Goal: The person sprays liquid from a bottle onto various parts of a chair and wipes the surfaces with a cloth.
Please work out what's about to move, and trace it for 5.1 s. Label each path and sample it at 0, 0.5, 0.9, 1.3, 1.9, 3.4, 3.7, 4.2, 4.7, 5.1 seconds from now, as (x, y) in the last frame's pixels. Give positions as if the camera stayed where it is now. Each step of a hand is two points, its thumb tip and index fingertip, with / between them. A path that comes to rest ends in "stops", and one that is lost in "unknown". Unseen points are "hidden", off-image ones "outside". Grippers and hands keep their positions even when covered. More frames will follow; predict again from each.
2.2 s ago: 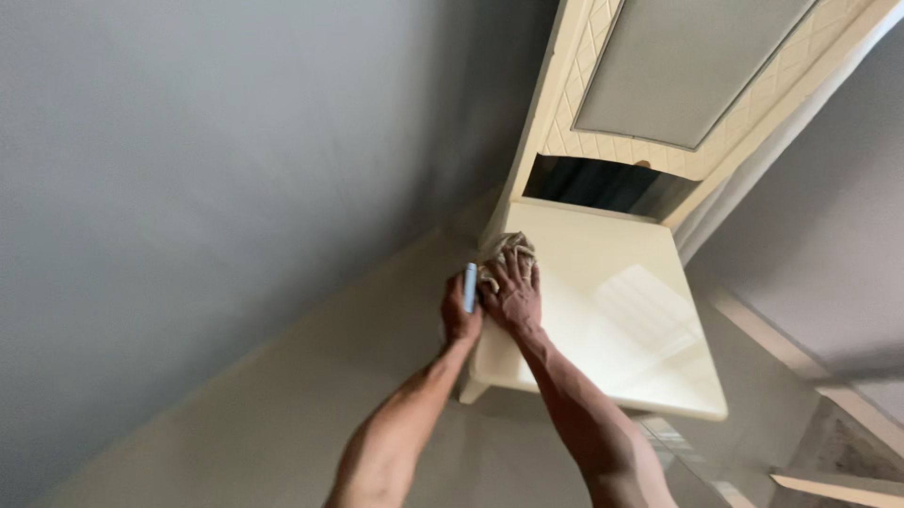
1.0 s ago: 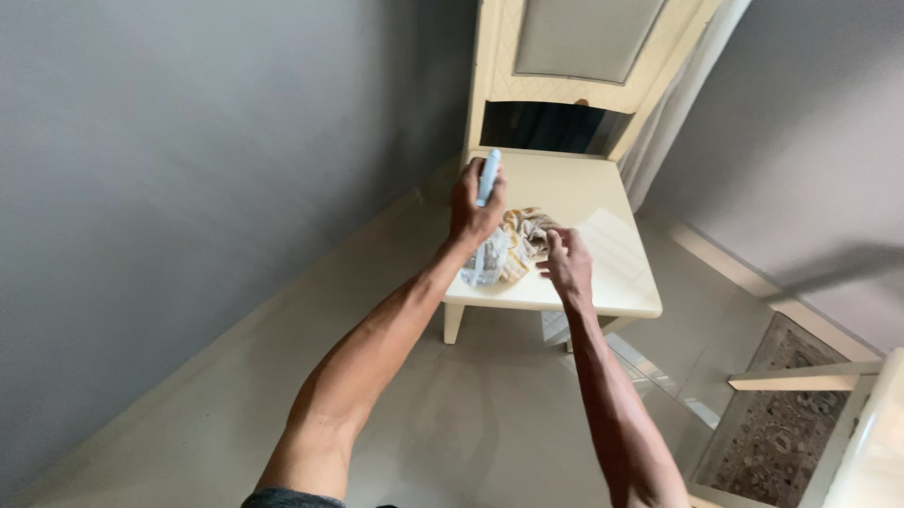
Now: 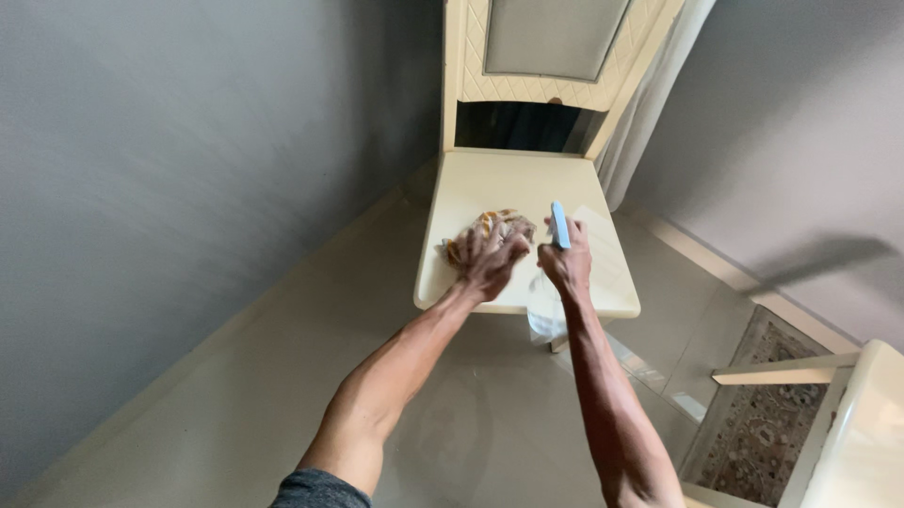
clear spray bottle with blue trigger: (552, 279) (540, 298) (610, 323) (620, 301) (591, 244) (605, 244) (607, 243) (612, 248) stops
beige patterned cloth: (489, 237) (455, 247) (495, 235) (475, 217) (468, 168) (479, 163) (494, 164) (557, 311) (542, 218) (541, 165)
left hand: (522, 255)/(517, 227) (467, 271)/(457, 245) (505, 265)/(500, 241) (489, 240)/(480, 218) (471, 184)/(467, 166) (485, 175)/(479, 156) (496, 185)/(496, 169) (538, 329)/(560, 310) (539, 237)/(536, 214) (543, 179)/(540, 159)
right hand: (547, 249)/(551, 222) (537, 257)/(530, 254) (605, 279)/(597, 279) (630, 276)/(622, 243) (591, 240)/(597, 202) (610, 235)/(617, 200) (613, 234)/(623, 200) (620, 236)/(626, 201) (627, 239)/(635, 203) (624, 234)/(634, 200)

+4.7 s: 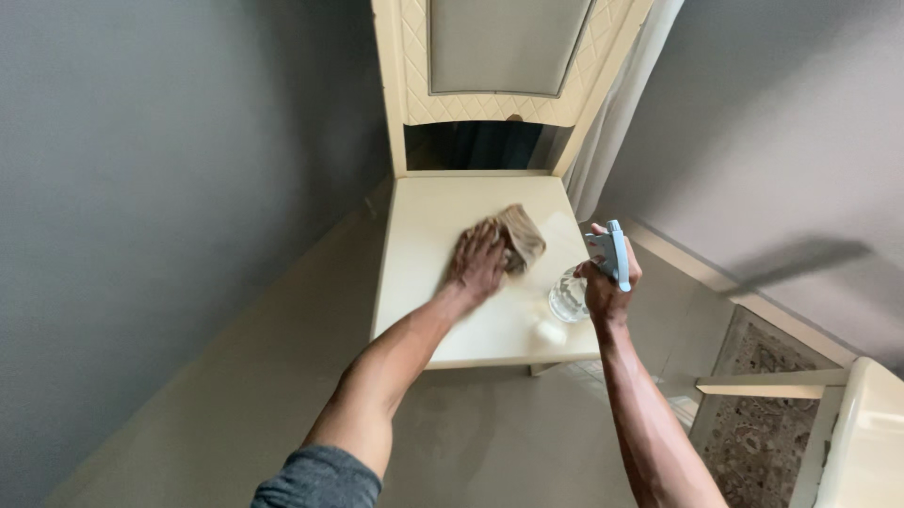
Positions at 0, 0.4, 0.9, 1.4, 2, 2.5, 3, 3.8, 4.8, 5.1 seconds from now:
clear spray bottle with blue trigger: (585, 279) (583, 277) (593, 288) (646, 323) (622, 304) (621, 301) (692, 337) (623, 317) (605, 329) (603, 328)
beige patterned cloth: (504, 241) (500, 182) (551, 258) (575, 321) (540, 192) (570, 231) (598, 341) (563, 196) (399, 123) (468, 113)
left hand: (503, 261)/(499, 235) (505, 196)/(500, 174) (547, 294)/(553, 265) (567, 353)/(576, 324) (548, 210)/(546, 187) (572, 257)/(585, 240) (592, 375)/(613, 358) (571, 212)/(576, 191) (399, 126)/(375, 121) (498, 110)/(462, 108)
right hand: (592, 265)/(596, 227) (588, 260)/(595, 223) (596, 272)/(599, 236) (662, 301)/(669, 262) (625, 287)/(630, 256) (626, 277)/(624, 249) (712, 311)/(724, 270) (622, 296)/(628, 249) (614, 306)/(617, 266) (613, 306)/(615, 268)

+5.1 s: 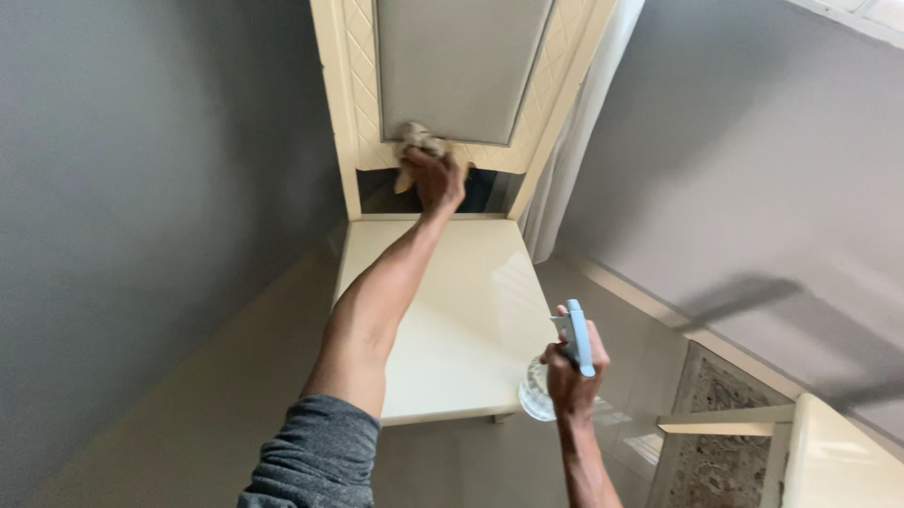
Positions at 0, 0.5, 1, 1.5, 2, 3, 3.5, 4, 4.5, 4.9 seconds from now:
clear spray bottle with blue trigger: (554, 371) (560, 366) (540, 358) (534, 345) (452, 309) (483, 253) (495, 301) (486, 299) stops
beige patterned cloth: (421, 152) (471, 149) (360, 145) (387, 214) (365, 187) (359, 135) (401, 42) (366, 67) (388, 167) (418, 67)
left hand: (450, 150)/(415, 147) (466, 151)/(452, 140) (347, 152)/(336, 137) (368, 215)/(369, 197) (349, 194)/(348, 174) (378, 143)/(354, 116) (431, 76)/(450, 40) (406, 94)/(403, 52) (384, 192)/(420, 169) (435, 89)/(451, 56)
right hand: (563, 348)/(563, 309) (566, 341)/(567, 305) (558, 324)/(561, 295) (539, 315)/(535, 285) (445, 280)/(434, 254) (488, 212)/(485, 187) (506, 277)/(509, 243) (489, 283)/(487, 246) (485, 282)/(480, 249) (482, 286)/(480, 251)

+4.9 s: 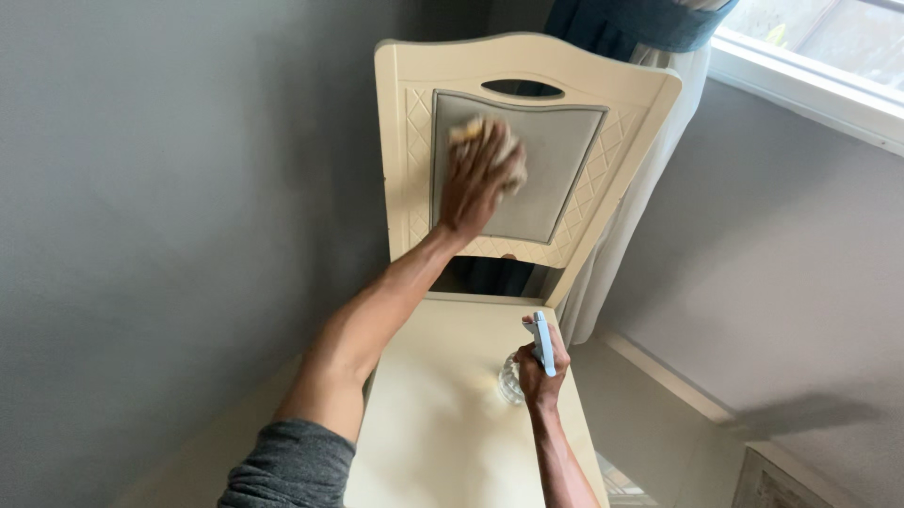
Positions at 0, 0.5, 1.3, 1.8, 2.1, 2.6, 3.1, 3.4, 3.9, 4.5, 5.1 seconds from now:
beige patterned cloth: (489, 152) (499, 242) (533, 231) (575, 115) (544, 222) (527, 190) (550, 167) (532, 237) (571, 117) (490, 188) (454, 230)
left hand: (500, 170)/(520, 147) (487, 256)/(523, 250) (523, 248)/(554, 246) (591, 157)/(611, 121) (527, 241)/(564, 242) (532, 228)/(549, 206) (545, 186)/(581, 177) (530, 266)/(548, 254) (562, 136)/(607, 135) (475, 196)/(518, 190) (439, 248)/(478, 231)

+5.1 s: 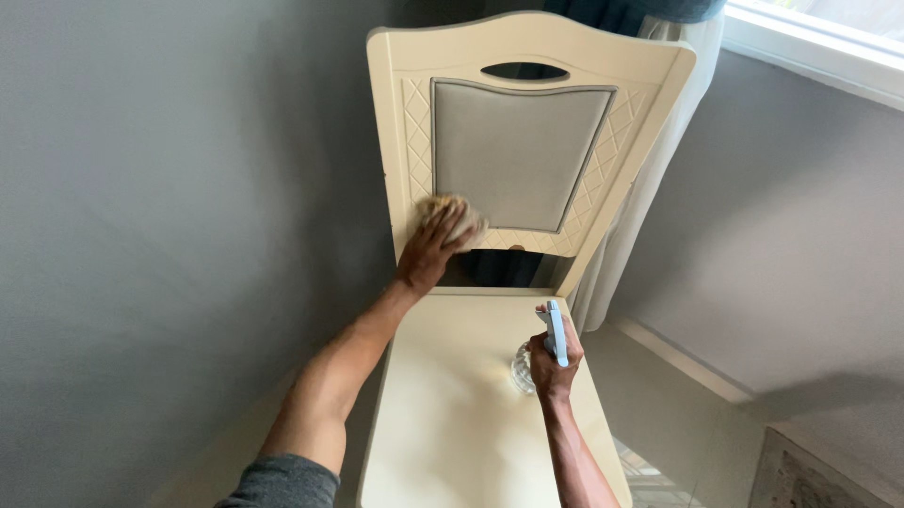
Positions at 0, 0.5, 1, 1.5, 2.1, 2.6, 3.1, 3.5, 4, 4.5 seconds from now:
clear spray bottle with blue trigger: (538, 356) (540, 355) (537, 352) (541, 351) (542, 349) (548, 348) (544, 345) (544, 346) (545, 339) (636, 411)
beige patterned cloth: (453, 222) (441, 105) (527, 103) (534, 117) (523, 154) (453, 212) (521, 223) (436, 221) (423, 306) (423, 315)
left hand: (439, 240)/(477, 222) (456, 139)/(459, 100) (529, 116)/(556, 83) (542, 133)/(569, 110) (515, 176)/(555, 158) (450, 228)/(482, 218) (513, 247)/(539, 232) (428, 240)/(461, 227) (433, 320)/(436, 295) (440, 331)/(413, 302)
right hand: (542, 340)/(544, 308) (542, 342)/(546, 309) (540, 338)/(542, 306) (543, 338)/(548, 306) (545, 334)/(548, 301) (548, 334)/(553, 300) (546, 332)/(552, 300) (548, 330)/(554, 298) (546, 317)/(554, 291) (620, 388)/(600, 363)

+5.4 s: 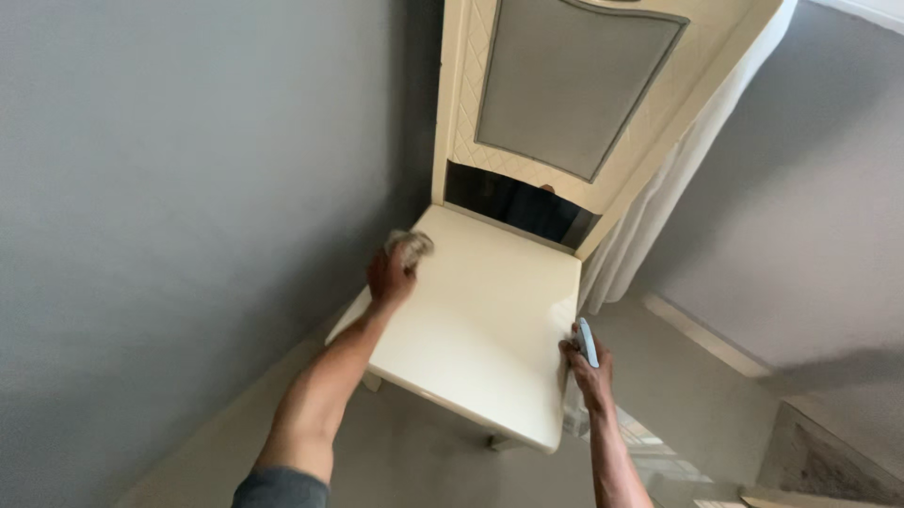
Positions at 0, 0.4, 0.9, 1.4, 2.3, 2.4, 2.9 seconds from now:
clear spray bottle with blue trigger: (581, 378) (571, 367) (527, 368) (526, 364) outside outside outside
beige patterned cloth: (408, 250) (440, 260) (428, 238) (432, 267) (840, 425) (859, 439) (873, 434)
cream chair with grey padded back: (504, 240) (504, 231) (501, 227) (494, 223) (481, 188) stops
left hand: (420, 266)/(410, 240) (451, 287)/(449, 257) (433, 265)/(435, 234) (443, 289)/(436, 256) (839, 439)/(833, 408) (860, 452)/(852, 422) (878, 468)/(893, 420)
right hand: (567, 343)/(577, 328) (559, 329)/(569, 320) (526, 327)/(536, 325) (525, 325)/(528, 324) outside outside outside

